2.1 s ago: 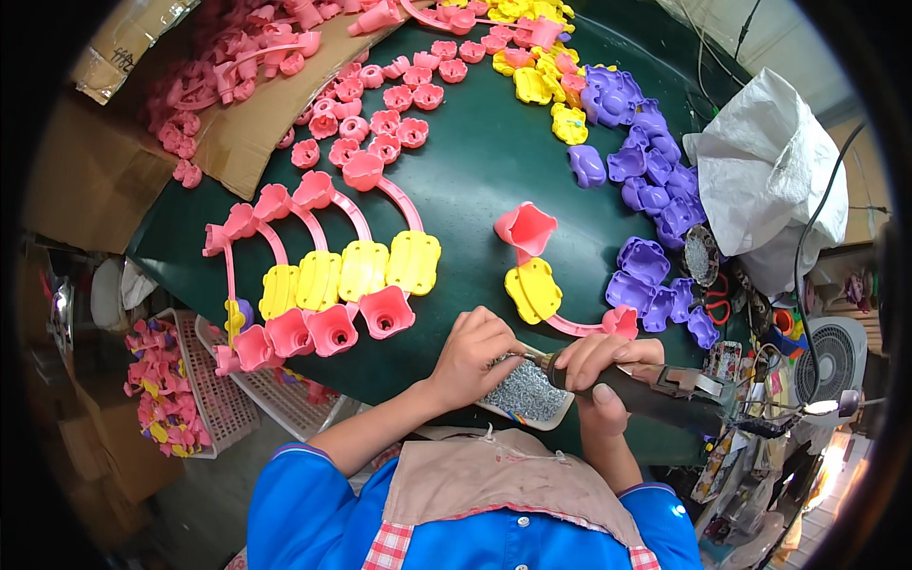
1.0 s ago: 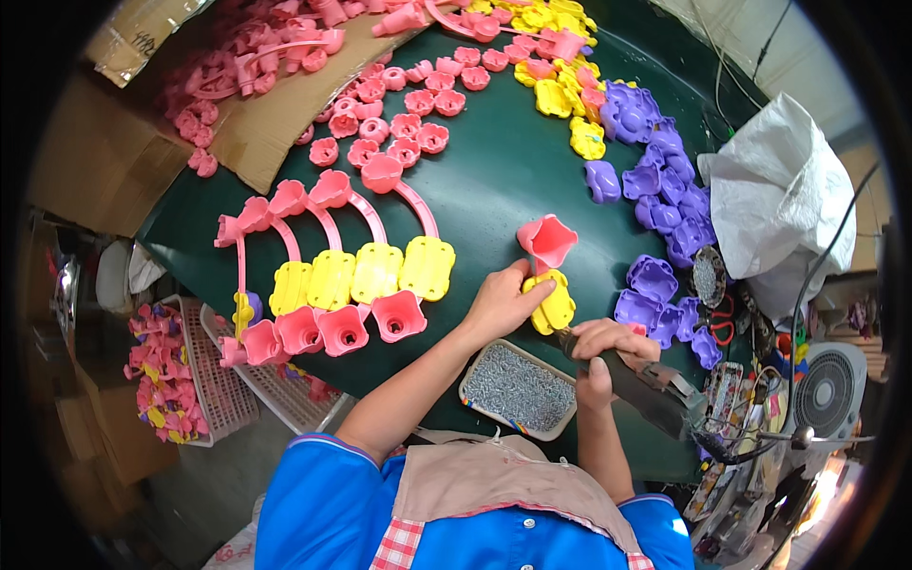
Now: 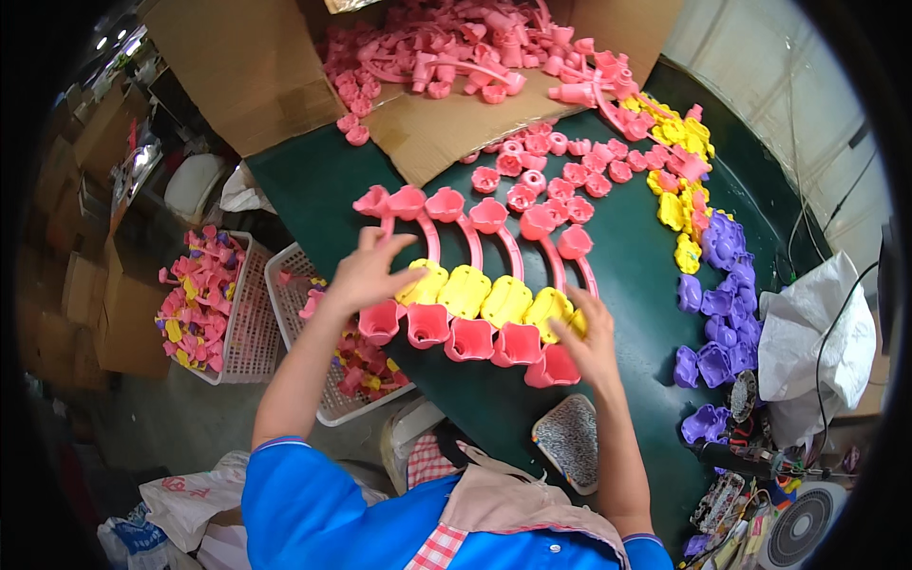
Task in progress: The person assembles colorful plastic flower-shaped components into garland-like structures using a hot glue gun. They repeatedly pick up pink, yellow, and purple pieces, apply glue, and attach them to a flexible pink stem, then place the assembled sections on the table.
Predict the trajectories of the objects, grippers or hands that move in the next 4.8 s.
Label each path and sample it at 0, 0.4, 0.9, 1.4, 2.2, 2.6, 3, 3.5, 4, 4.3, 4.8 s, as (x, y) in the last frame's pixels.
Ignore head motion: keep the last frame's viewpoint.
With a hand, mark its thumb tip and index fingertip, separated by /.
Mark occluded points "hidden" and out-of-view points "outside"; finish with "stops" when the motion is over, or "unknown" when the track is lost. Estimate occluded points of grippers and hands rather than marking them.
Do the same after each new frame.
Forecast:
bunch of assembled pink and yellow stems: (467, 292) (361, 321) (307, 319) hidden hidden hidden hidden hidden hidden hidden hidden
heap of yellow plastic shells: (675, 211) (675, 211) (675, 211) (675, 211) (668, 232) (625, 251) (605, 266) stops
tangled bunch of pink stems: hidden hidden hidden hidden hidden hidden hidden (488, 76) (518, 81) (558, 98) (612, 145)
left hand: (421, 274)/(407, 243) (328, 321)/(320, 279) (304, 278)/(305, 282) (407, 200)/(410, 189) (561, 206)/(564, 177) (562, 205)/(569, 177) (508, 197)/(497, 161) (472, 88)/(485, 56) (493, 102)/(497, 71) (504, 113)/(512, 89) (572, 160)/(585, 135)
right hand: (552, 324)/(569, 290) (410, 378)/(417, 326) (395, 366)/(386, 337) (648, 324)/(671, 308) (670, 202)/(686, 204) (623, 237)/(639, 225) (665, 175)/(680, 156) (633, 131)/(641, 120) (581, 103)/(600, 88) (593, 149)/(602, 138) (660, 195)/(678, 193)

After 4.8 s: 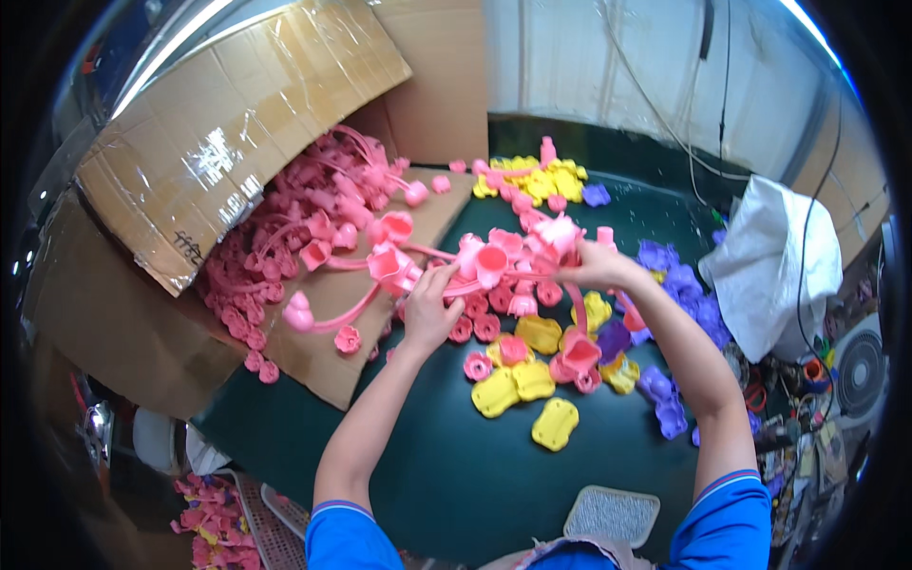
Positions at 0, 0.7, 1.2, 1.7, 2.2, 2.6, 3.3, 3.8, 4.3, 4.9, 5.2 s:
tangled bunch of pink stems: (484, 264) (488, 301) stops
curved pink stem with flower ends: hidden (646, 366) (646, 381) (618, 386) (612, 379) (567, 447) (542, 446) (576, 488) (571, 494) (398, 455) (370, 457)
yellow plastic shell: hidden (508, 382) (507, 412) (532, 486) (504, 453) (543, 432) (531, 440) (553, 465) (557, 476) (407, 425) (382, 436)
purple plastic shell: hidden hidden hidden hidden hidden (625, 357) (622, 353) (601, 446) (582, 463) hidden hidden
curved pink stem with flower ends: hidden hidden hidden hidden hidden hidden hidden hidden (517, 357) (510, 354) (543, 321)
left hand: (457, 296)/(455, 266) (537, 385)/(536, 355) (500, 418)/(498, 400) (518, 481)/(528, 472) (499, 457)/(509, 444) (536, 438)/(528, 407) (546, 445)/(521, 403) (573, 440)/(564, 416) (530, 437)/(559, 419) (418, 430)/(394, 397) (487, 428)/(473, 394)
right hand: (555, 278)/(570, 254) (636, 408)/(646, 344) (641, 426)/(641, 433) (632, 434)/(635, 404) (622, 361)/(620, 340) (607, 461)/(613, 466) (606, 364)/(616, 345) (576, 460)/(591, 406) (558, 477)/(554, 429) (531, 370)/(522, 345) (529, 324)/(528, 311)

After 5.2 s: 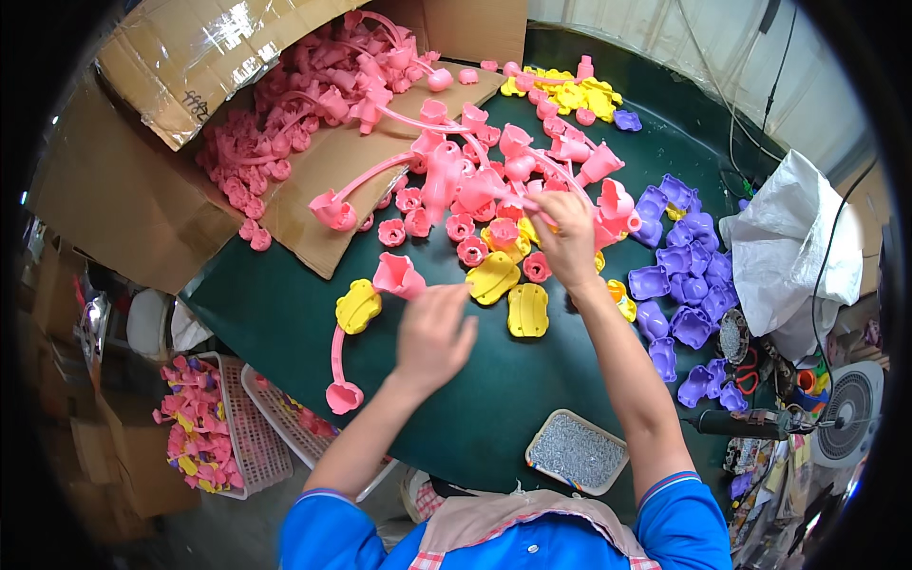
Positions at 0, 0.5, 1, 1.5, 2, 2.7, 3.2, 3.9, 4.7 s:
curved pink stem with flower ends: (542, 209) (612, 290) (609, 300) (524, 338) (522, 336) (563, 410) (549, 406) (372, 348) (372, 348)
yellow plastic shell: (492, 278) (502, 283) (569, 349) (528, 347) (508, 322) (560, 377) (546, 388) (398, 322) (398, 322)
purple plastic shell: (664, 358) (664, 358) (664, 358) (664, 358) (664, 358) (582, 378) (557, 361) hidden hidden
curved pink stem with flower ends: hidden hidden hidden hidden hidden hidden hidden (582, 186) (680, 274)
left hand: (465, 319)/(455, 277) (502, 278)/(503, 259) (535, 342)/(542, 320) (523, 353)/(523, 299) (527, 325)/(505, 276) (537, 347)/(563, 327) (518, 338)/(552, 332) (440, 336)/(427, 296) (503, 315)/(490, 298)
right hand: (527, 214)/(527, 200) (610, 333)/(603, 321) (577, 345)/(578, 337) (552, 369)/(552, 385) (614, 368)/(630, 346) (547, 400)/(576, 343) (534, 370)/(562, 318) (569, 218)/(571, 213) (691, 283)/(671, 270)

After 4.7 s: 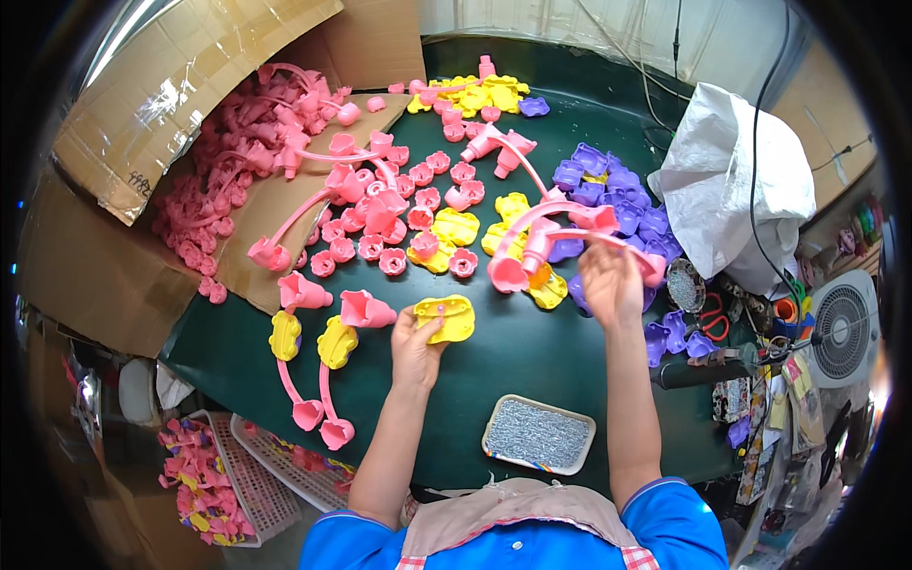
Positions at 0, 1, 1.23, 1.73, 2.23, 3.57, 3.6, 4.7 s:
curved pink stem with flower ends: (598, 238) (476, 282) (455, 311) (463, 317) (494, 340) (353, 379) (344, 384) (344, 384)
yellow plastic shell: (445, 319) (475, 327) (441, 331) (457, 318) (484, 329) (368, 343) (360, 349) (360, 349)
purple plastic shell: hidden (619, 298) (619, 298) (619, 298) (638, 297) hidden hidden hidden
curved pink stem with flower ends: (539, 212) (503, 225) (503, 225) (503, 225) (503, 225) (514, 220) (521, 221) (544, 246)
left hand: (435, 317)/(421, 304) (466, 348)/(475, 318) (443, 335)/(441, 310) (452, 324)/(444, 280) (440, 305)/(478, 287) (401, 349)/(373, 313) (410, 353)/(385, 319) (530, 298)/(521, 265)
right hand: (620, 246)/(597, 238) (486, 338)/(488, 312) (472, 365)/(477, 336) (502, 351)/(493, 373) (574, 309)/(601, 283) (477, 258)/(490, 250) (491, 251)/(502, 245) (546, 293)/(550, 285)

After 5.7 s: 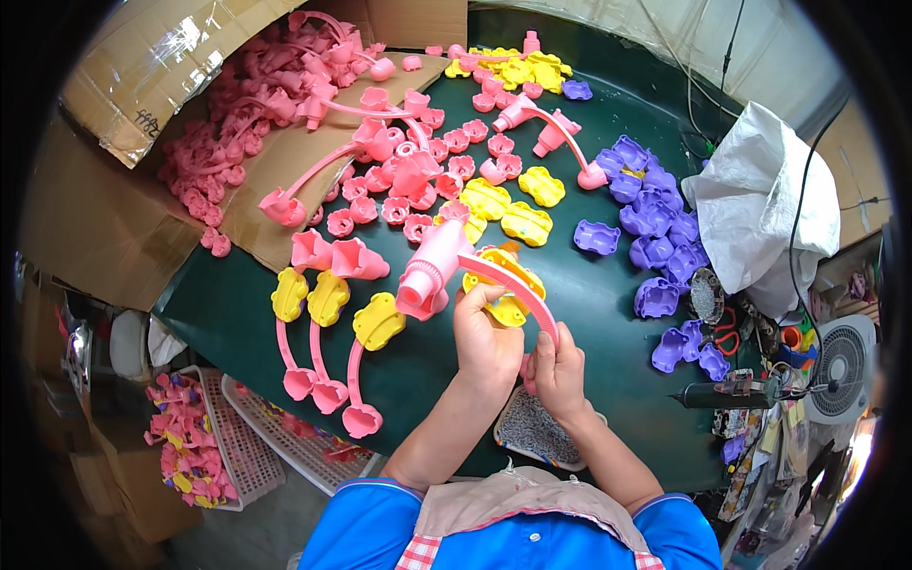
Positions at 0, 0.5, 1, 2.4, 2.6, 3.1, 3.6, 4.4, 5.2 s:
curved pink stem with flower ends: (516, 286) (509, 297) (516, 334) (414, 385) (373, 363) (357, 366) stops
yellow plastic shell: (503, 286) (500, 292) (503, 318) (434, 342) (385, 323) (369, 330) stops
purple plastic shell: (597, 238) (597, 238) (558, 300) hidden hidden hidden hidden hidden hidden
curved pink stem with flower ends: (566, 135) (566, 135) (566, 135) (566, 135) (566, 135) (604, 160) (601, 237) (563, 271) (537, 330)
yellow plastic shell: (526, 224) (526, 224) (526, 224) (526, 224) (526, 224) (531, 222) (564, 282) (504, 286) (519, 310)
left hand: (496, 285)/(495, 252) (526, 308)/(498, 241) (513, 300)/(513, 275) (440, 359)/(432, 302) (403, 345)/(390, 290) (521, 225)/(520, 218) (562, 282)/(557, 266) (513, 290)/(495, 248) (528, 315)/(511, 267)
right hand: (536, 335)/(536, 350) (547, 325)/(531, 351) (570, 280)/(562, 259) (467, 278)/(458, 239) (518, 186)/(540, 150) (597, 199)/(590, 197) (583, 290)/(590, 286) (561, 334)/(555, 318) (631, 297)/(668, 281)

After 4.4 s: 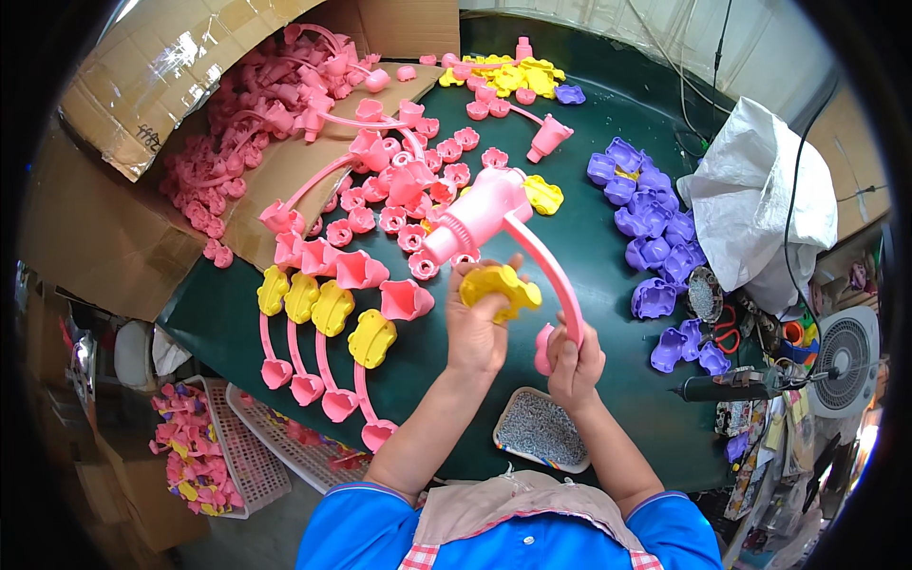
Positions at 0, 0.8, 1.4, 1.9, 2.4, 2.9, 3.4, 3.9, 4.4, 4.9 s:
curved pink stem with flower ends: (264, 316) (264, 316) (264, 316) (264, 316) (264, 316) (264, 316) (264, 316) (264, 316) (264, 316) (281, 335)
yellow plastic shell: (272, 291) (272, 291) (272, 291) (272, 291) (272, 291) (272, 291) (272, 291) (272, 291) (272, 291) (282, 307)
curved pink stem with flower ends: (321, 339) (321, 339) (321, 339) (321, 339) (321, 339) (321, 339) (321, 339) (321, 339) (321, 339) (342, 335)
curved pink stem with flower ends: (556, 274) (531, 333) (542, 385) (503, 381) (521, 385) (496, 397) (482, 403) (450, 415) (408, 382) (418, 362)
yellow plastic shell: (499, 291) (513, 313) (534, 342) (526, 329) (508, 348) (491, 371) (474, 377) (431, 390) (425, 332) (420, 324)
purple plastic shell: (654, 298) (653, 295) (578, 333) (564, 333) (548, 350) (510, 359) (489, 360) (449, 386) hidden hidden
purple plastic shell: hidden hidden (449, 298) (449, 298) (449, 298) (449, 298) (449, 298) (449, 298) (538, 246) (549, 252)
left hand: (507, 294)/(489, 254) (524, 319)/(506, 272) (553, 340)/(540, 309) (550, 357)/(533, 325) (498, 318)/(526, 305) (485, 324)/(508, 314) (466, 331)/(490, 320) (451, 369)/(429, 329) (435, 358)/(425, 313) (281, 318)/(267, 283)
right hand: (556, 336)/(550, 320) (628, 298)/(665, 280) (590, 262)/(571, 270) (575, 318)/(572, 311) (522, 375)/(551, 309) (494, 373)/(502, 324) (479, 377)/(484, 326) (460, 379)/(448, 328) (530, 285)/(527, 266) (433, 328)/(439, 311)

